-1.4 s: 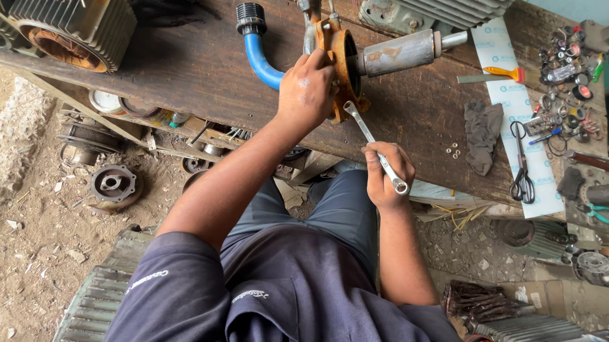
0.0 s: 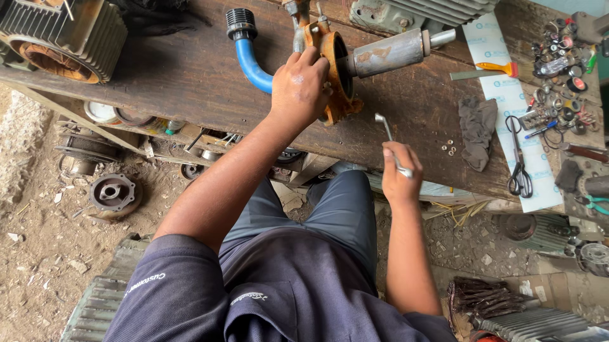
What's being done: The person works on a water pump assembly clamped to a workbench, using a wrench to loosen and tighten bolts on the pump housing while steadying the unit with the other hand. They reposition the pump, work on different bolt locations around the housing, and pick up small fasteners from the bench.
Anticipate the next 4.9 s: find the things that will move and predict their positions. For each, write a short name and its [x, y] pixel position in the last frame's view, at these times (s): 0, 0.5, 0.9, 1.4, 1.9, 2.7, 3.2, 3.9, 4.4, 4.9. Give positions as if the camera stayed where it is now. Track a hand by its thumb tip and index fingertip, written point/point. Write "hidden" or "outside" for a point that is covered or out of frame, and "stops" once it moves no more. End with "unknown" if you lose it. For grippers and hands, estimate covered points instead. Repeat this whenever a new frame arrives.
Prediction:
silver double-ended ring wrench: [392, 145] [377, 131] [374, 137] [374, 137] [374, 137] [374, 137] [374, 137] [374, 137] [374, 137] [384, 146]
small metal bolt with nut: hidden hidden hidden [324, 88] [329, 87] [341, 88] [408, 140] [462, 162] [454, 153] [454, 153]
left hand: [326, 93]/[321, 74] [321, 85]/[320, 76] [316, 95]/[322, 73] [323, 94]/[320, 77] [320, 97]/[320, 77] [332, 90]/[333, 79] [398, 141]/[393, 137] [362, 161]/[357, 148] [286, 127]/[281, 111] [280, 132]/[268, 105]
right hand: [387, 149]/[386, 144] [375, 142]/[374, 126] [328, 86]/[335, 85] [332, 88]/[336, 82] [334, 85]/[332, 77] [347, 89]/[344, 79] [397, 143]/[399, 134] [449, 161]/[458, 152] [387, 163]/[395, 154] [382, 138]/[379, 123]

